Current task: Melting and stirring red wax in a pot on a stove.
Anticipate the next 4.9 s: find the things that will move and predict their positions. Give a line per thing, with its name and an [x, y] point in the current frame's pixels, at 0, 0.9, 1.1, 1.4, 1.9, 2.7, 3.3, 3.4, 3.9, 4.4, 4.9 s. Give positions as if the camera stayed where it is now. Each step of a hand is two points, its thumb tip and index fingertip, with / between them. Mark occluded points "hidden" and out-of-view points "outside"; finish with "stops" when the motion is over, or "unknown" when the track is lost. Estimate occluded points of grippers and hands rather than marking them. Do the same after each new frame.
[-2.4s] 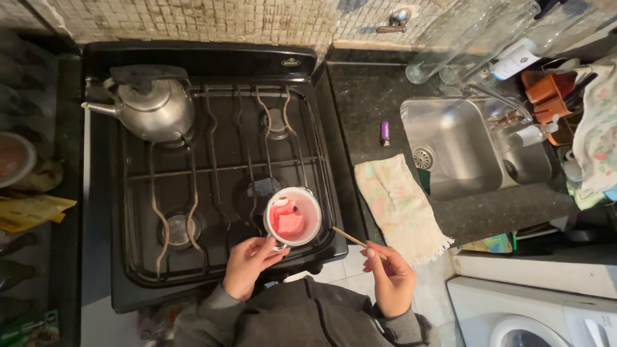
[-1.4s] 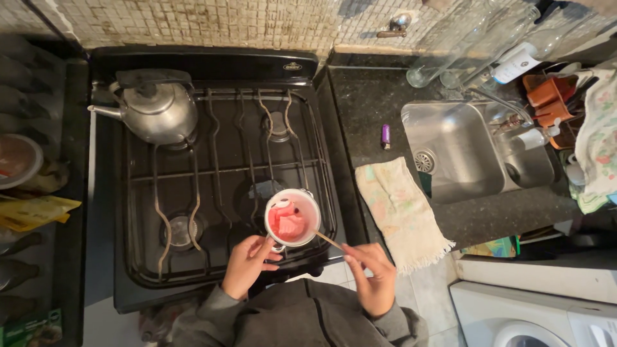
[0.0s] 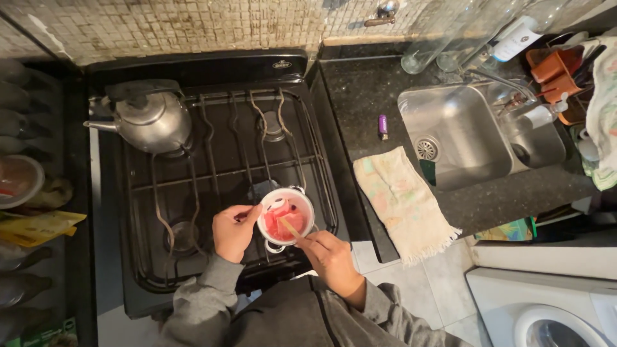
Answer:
small white enamel pot: [285, 216] [285, 216] [285, 216] [285, 216] [285, 216] [285, 216] [285, 216] [285, 216] [285, 216] [285, 213] [273, 211]
left hand: [258, 210]/[254, 210] [272, 212]/[268, 215] [263, 215]/[266, 219] [245, 202]/[241, 205] [257, 209]/[254, 211] [274, 218]/[273, 219] [270, 216]/[273, 212] [273, 213]/[274, 210] [263, 214]/[264, 209] [260, 224]/[249, 203] [254, 232]/[243, 213]

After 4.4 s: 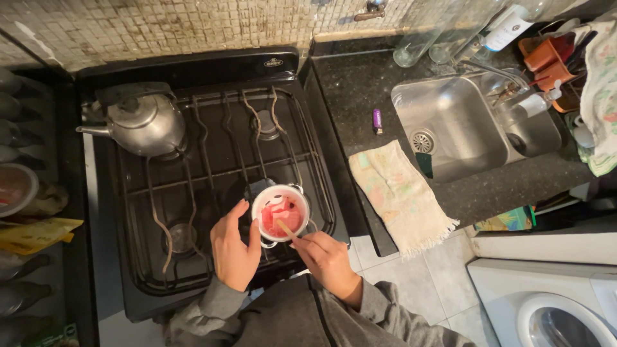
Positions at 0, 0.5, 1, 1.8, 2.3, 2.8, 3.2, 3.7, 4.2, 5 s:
small white enamel pot: [281, 213] [267, 211] [274, 212] [285, 224] [292, 237] [292, 237] [292, 237] [292, 237] [292, 237] [305, 250]
wooden stirring stick: [287, 230] [284, 228] [291, 233] [298, 239] [304, 235] [427, 209] [470, 220] [459, 214] [436, 223] [351, 246]
left hand: [256, 225]/[244, 204] [250, 232]/[238, 214] [259, 243]/[236, 225] [287, 259]/[268, 250] [275, 269]/[258, 258] [372, 260]/[374, 249] [376, 195]/[374, 194] [409, 226]/[403, 216] [333, 289]/[337, 274] [312, 280]/[321, 275]
right hand: [297, 245]/[296, 240] [300, 245]/[295, 237] [304, 247]/[302, 244] [313, 255]/[310, 248] [318, 252]/[316, 242] [446, 230]/[443, 221] [491, 234]/[484, 227] [484, 217]/[473, 212] [464, 225]/[451, 219] [370, 253]/[363, 247]

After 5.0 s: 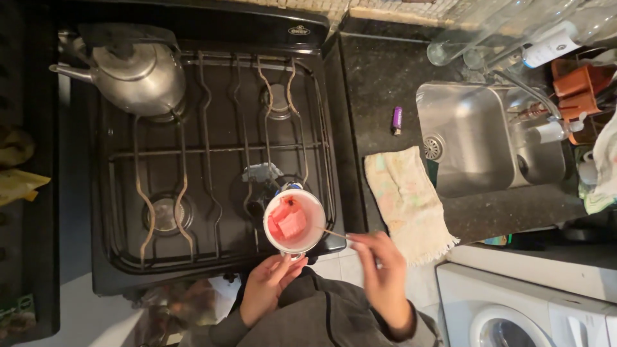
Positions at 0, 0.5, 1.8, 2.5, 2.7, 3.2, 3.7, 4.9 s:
small white enamel pot: [294, 221] [281, 205] [277, 193] [277, 197] [276, 199] stops
wooden stirring stick: [336, 234] [301, 214] [298, 201] [299, 202] [298, 203] [295, 202] [297, 203] [294, 209]
right hand: [354, 246]/[349, 238] [309, 220]/[301, 211] [309, 213]/[302, 202] [310, 216]/[301, 204] [310, 218]/[301, 206] [308, 218]/[298, 204] [310, 218]/[300, 206] [307, 224]/[295, 211]

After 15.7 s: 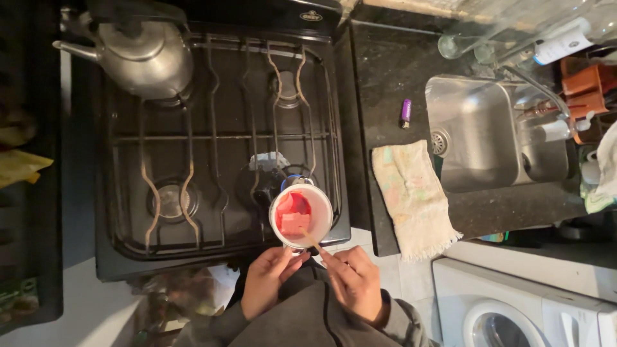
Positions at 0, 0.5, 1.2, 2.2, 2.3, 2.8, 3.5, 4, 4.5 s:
small white enamel pot: [301, 215] [300, 214] [299, 210] [298, 203] stops
wooden stirring stick: [313, 242] [310, 208] [311, 206] [314, 212] [315, 213] [317, 214] [314, 207] [316, 210] [311, 212]
left hand: [287, 252]/[296, 252] [286, 252]/[295, 251] [284, 247]/[293, 246] [276, 236]/[287, 240] stops
right hand: [327, 265]/[321, 252] [321, 228]/[314, 218] [327, 220]/[318, 213] [327, 222]/[314, 212] [325, 221]/[313, 212] [326, 223]/[316, 215] [326, 218]/[317, 209] [328, 220]/[317, 212] [322, 224]/[314, 217]

